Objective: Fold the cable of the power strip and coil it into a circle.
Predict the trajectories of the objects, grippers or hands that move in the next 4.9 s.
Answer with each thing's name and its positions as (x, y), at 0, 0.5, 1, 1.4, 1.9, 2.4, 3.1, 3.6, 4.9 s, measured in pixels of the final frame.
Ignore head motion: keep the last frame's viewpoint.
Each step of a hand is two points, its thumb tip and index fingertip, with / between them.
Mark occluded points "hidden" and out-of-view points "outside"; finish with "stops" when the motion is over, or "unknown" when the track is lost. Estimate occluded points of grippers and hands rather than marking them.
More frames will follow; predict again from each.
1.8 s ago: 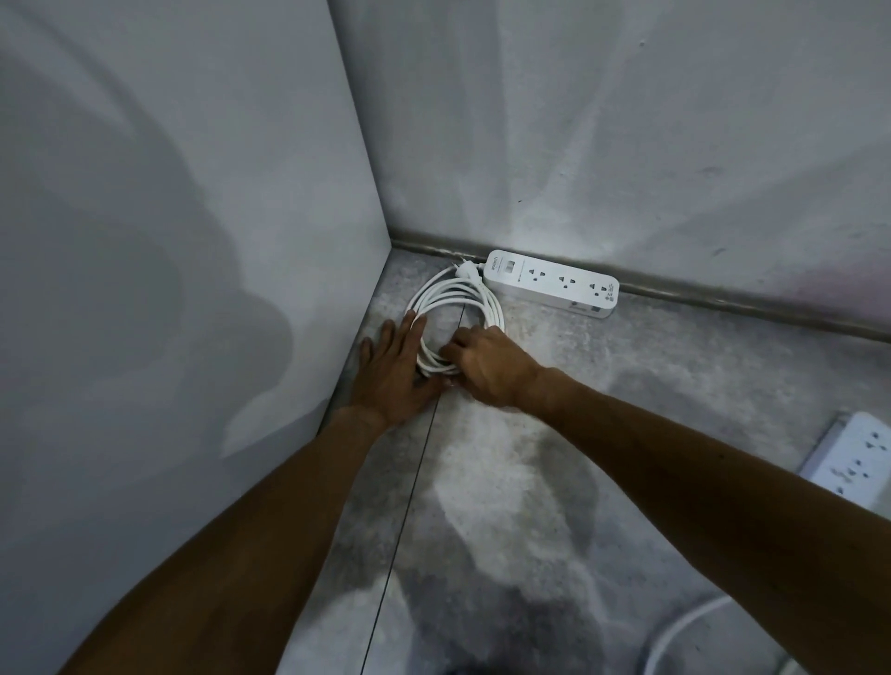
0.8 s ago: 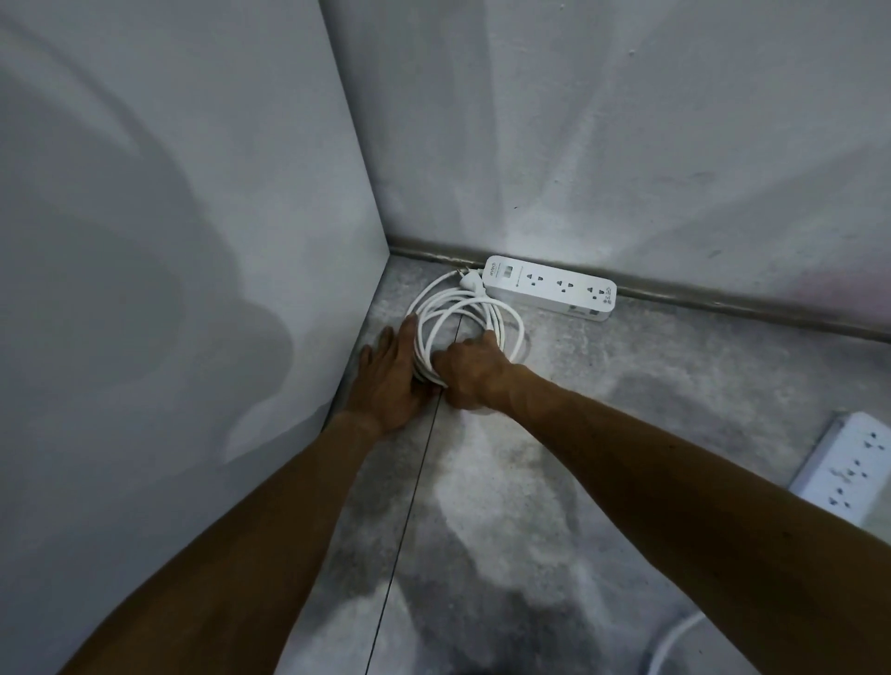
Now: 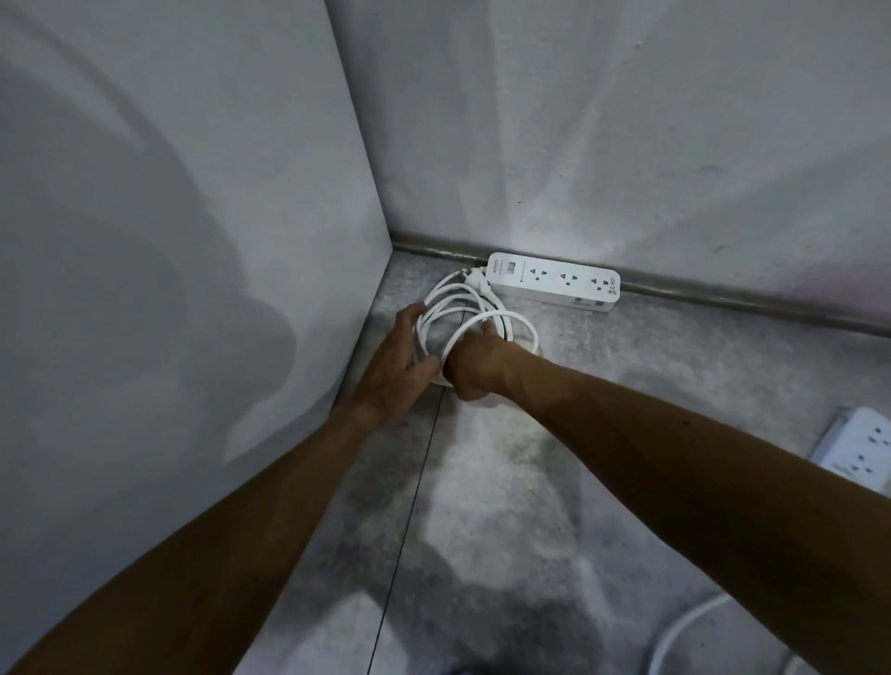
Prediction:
left hand: (441, 359)/(429, 308) (444, 318)/(439, 318) (431, 309)/(419, 311) (455, 351)/(447, 314) (480, 376)/(448, 311) (481, 375)/(439, 308) (484, 375)/(437, 306) (487, 376)/(424, 303) (474, 372)/(423, 299)
right hand: (466, 383)/(454, 364) (466, 386)/(447, 362) (471, 387)/(458, 360) (473, 390)/(463, 365) (507, 315)/(511, 310) (508, 318)/(518, 315) (488, 299)/(487, 306) (485, 310)/(488, 315) (446, 340)/(473, 291)

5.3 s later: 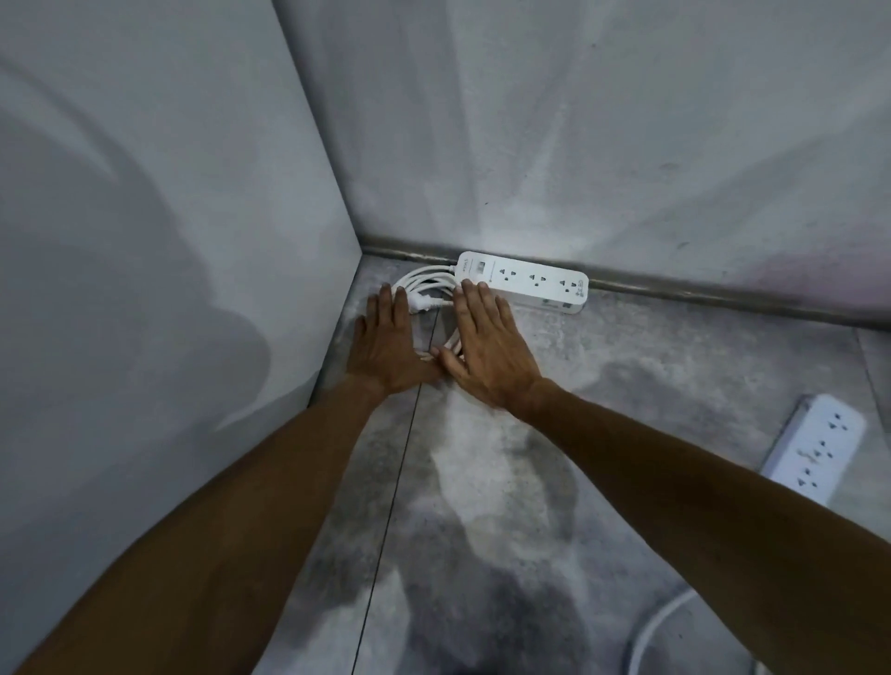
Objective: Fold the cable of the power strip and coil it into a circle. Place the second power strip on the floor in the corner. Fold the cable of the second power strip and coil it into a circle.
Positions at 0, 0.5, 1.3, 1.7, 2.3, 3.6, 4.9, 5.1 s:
white round-button power strip with cable: (812, 455) (812, 455) (812, 455) (812, 455) (835, 435) (821, 320) outside outside
left hand: (448, 364)/(395, 289) (488, 434)/(414, 321) outside/(748, 667) outside/(730, 589) (741, 670)/(712, 616) (654, 394)/(628, 336) outside/(804, 628) outside/(795, 621)
right hand: (435, 346)/(462, 296) (553, 409)/(588, 356) outside outside (798, 525)/(789, 477) (737, 356)/(758, 303) outside outside

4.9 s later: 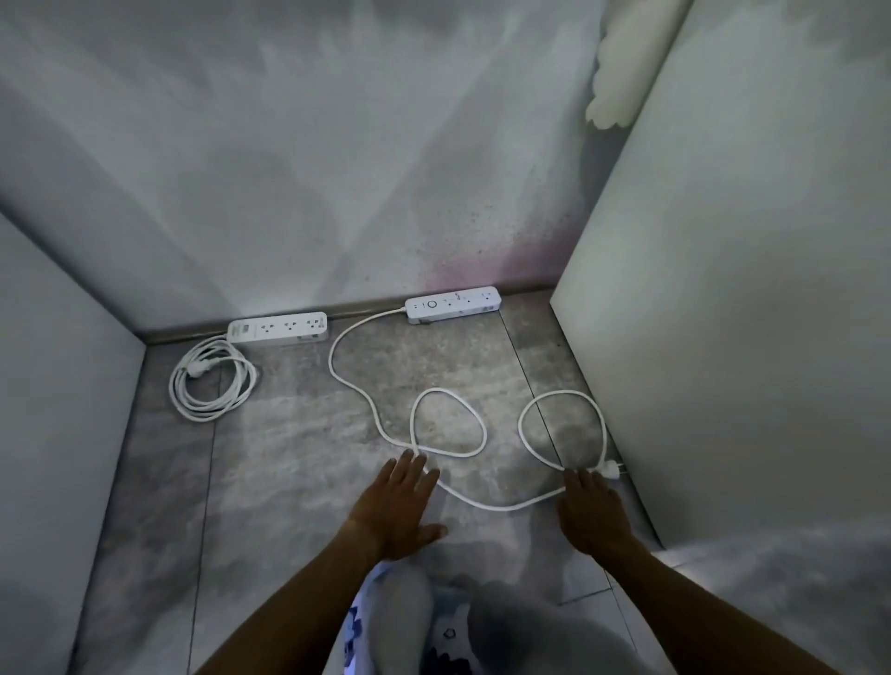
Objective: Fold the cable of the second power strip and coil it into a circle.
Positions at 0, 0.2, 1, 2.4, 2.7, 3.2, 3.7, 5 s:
white round-button power strip with cable: (452, 305) (454, 305) (456, 306) (450, 306) (451, 310) (452, 332) hidden hidden
left hand: (446, 522)/(435, 459) (458, 524)/(450, 464) (453, 531)/(448, 465) (434, 532)/(431, 479) (444, 498)/(449, 438) (428, 453)/(428, 434) (381, 354)/(350, 324) (290, 387)/(273, 363)
right hand: (564, 498)/(571, 470) (576, 485)/(570, 469) (567, 520)/(554, 496) (513, 520)/(517, 489) (499, 484)/(505, 471) (468, 455)/(466, 441) (420, 402)/(412, 382) (305, 403)/(292, 395)

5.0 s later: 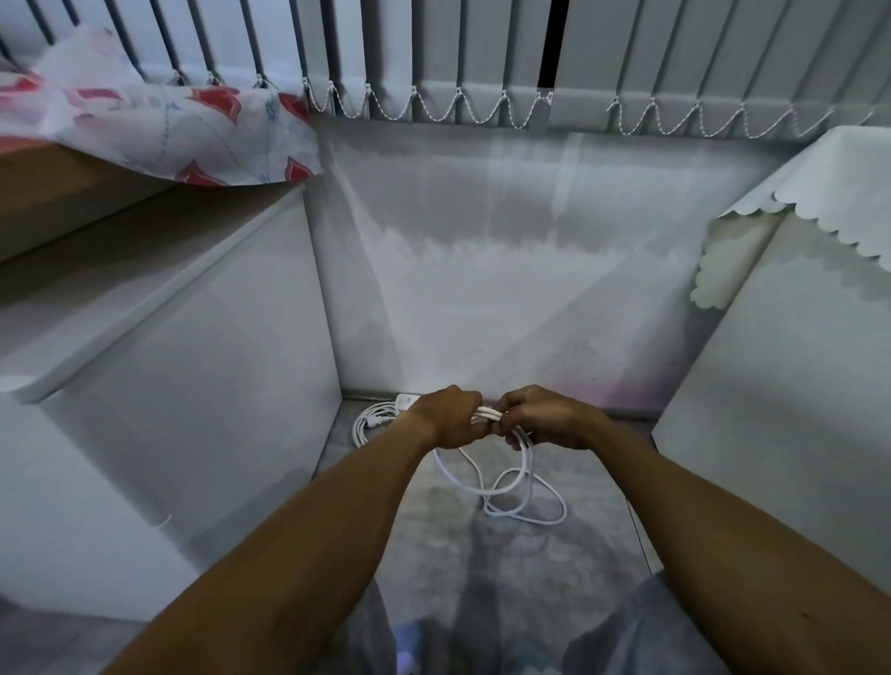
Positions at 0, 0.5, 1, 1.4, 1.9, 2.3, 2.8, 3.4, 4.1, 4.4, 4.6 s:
left hand: (488, 424)/(474, 411) (457, 420)/(450, 426) (453, 404)/(434, 425) (363, 378)/(346, 391) (418, 369)/(420, 391) (447, 389)/(446, 418) (421, 389)/(381, 404) (420, 351)/(403, 369) (518, 412)/(515, 427) (518, 444)/(501, 442) (505, 432)/(492, 432)
right hand: (499, 433)/(493, 427) (495, 430)/(489, 430) (499, 462)/(509, 465) (542, 458)/(544, 460) (479, 434)/(471, 443) (455, 399)/(465, 391) (526, 444)/(536, 446) (538, 426)/(546, 430) (509, 433)/(514, 428) (531, 457)/(540, 450) (539, 459)/(546, 457)

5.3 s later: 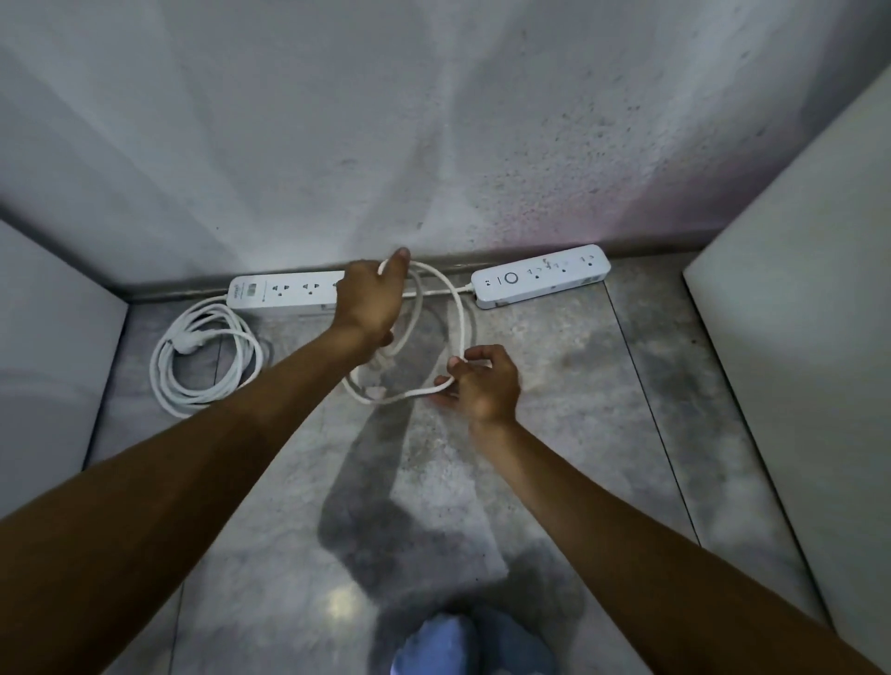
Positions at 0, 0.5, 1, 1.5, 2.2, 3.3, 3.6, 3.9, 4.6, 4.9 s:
left hand: (404, 245)/(400, 288) (399, 257)/(413, 285) (370, 313)/(389, 335) (397, 362)/(361, 330) (445, 380)/(404, 315) (441, 337)/(412, 285) (442, 339)/(415, 287) (443, 346)/(419, 283) (423, 309)/(410, 262) (450, 323)/(411, 264)
right hand: (454, 363)/(464, 359) (448, 365)/(430, 363) (430, 355)/(462, 338) (413, 358)/(443, 320) (415, 364)/(440, 313) (437, 344)/(449, 288) (449, 345)/(472, 293) (451, 353)/(480, 299) (474, 333)/(469, 318) (480, 323)/(471, 316)

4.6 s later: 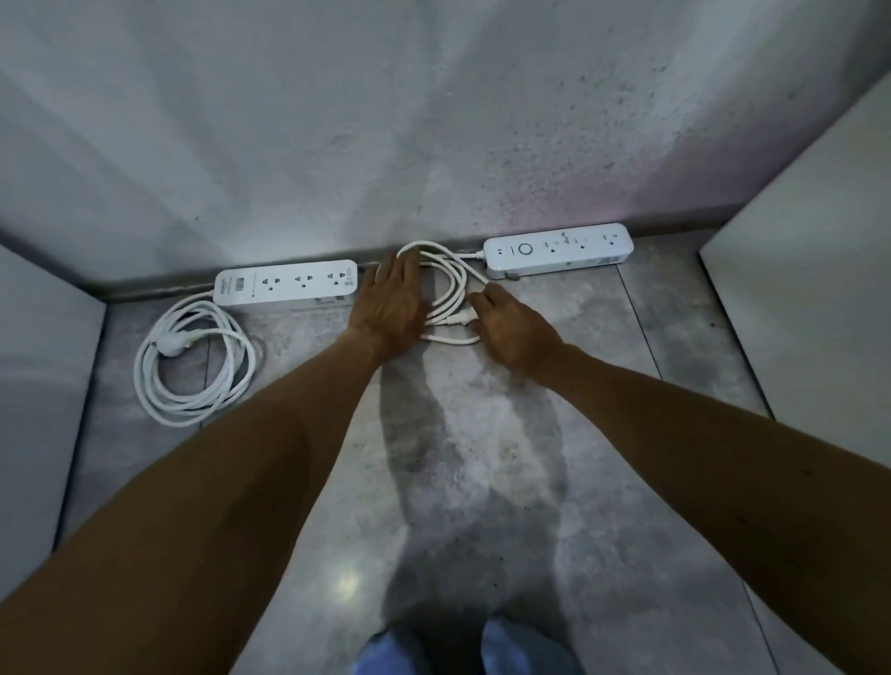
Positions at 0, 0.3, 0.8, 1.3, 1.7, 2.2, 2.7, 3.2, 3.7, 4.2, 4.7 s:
left hand: (426, 300)/(410, 250) (456, 315)/(411, 251) (463, 336)/(412, 259) (460, 325)/(408, 257) (459, 325)/(410, 259) (459, 329)/(412, 264) (462, 327)/(412, 259) (461, 331)/(397, 254) (463, 333)/(400, 273) (454, 330)/(395, 264) (457, 324)/(394, 262)
right hand: (481, 324)/(475, 308) (488, 314)/(478, 306) (465, 312)/(470, 294) (490, 314)/(502, 311) (514, 321)/(520, 324) (466, 261)/(480, 249) (440, 281)/(425, 270) (447, 281)/(447, 277) (450, 285)/(444, 282) (435, 296)/(430, 274) (434, 272)/(428, 266)

